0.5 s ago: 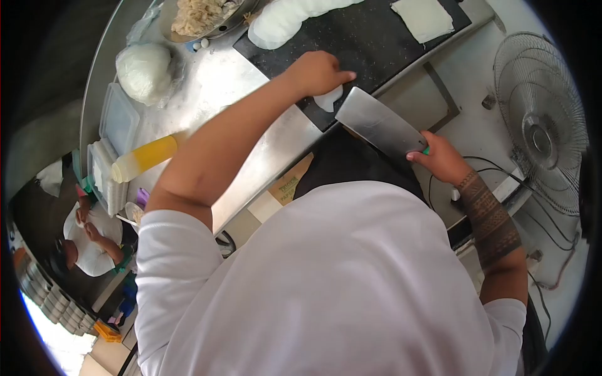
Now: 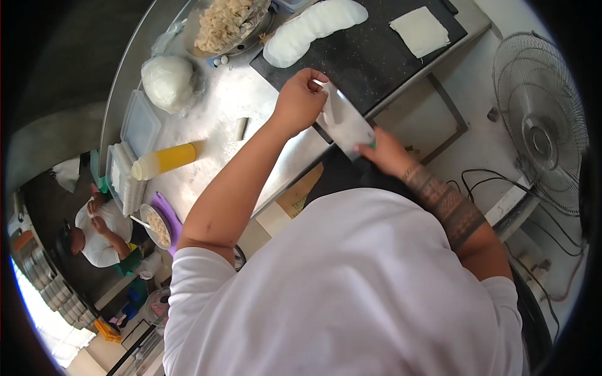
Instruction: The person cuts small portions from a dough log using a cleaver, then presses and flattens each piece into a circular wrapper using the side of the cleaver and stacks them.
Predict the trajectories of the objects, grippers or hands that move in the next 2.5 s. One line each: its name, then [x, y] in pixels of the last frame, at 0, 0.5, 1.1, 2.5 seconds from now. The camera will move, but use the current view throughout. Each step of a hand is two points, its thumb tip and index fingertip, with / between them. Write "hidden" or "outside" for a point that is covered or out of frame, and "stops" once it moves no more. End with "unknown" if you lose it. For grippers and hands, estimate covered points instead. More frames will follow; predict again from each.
cleaver with green handle: [346, 124] [389, 130] [318, 98] [395, 113]
round flat dough wrapper: [328, 103] outside hidden hidden
left hand: [325, 95]/[324, 84] outside [247, 131]/[229, 125] [342, 126]/[340, 103]
right hand: [357, 147]/[370, 136] [402, 166]/[411, 160] [348, 134]/[349, 120] [400, 145]/[405, 148]

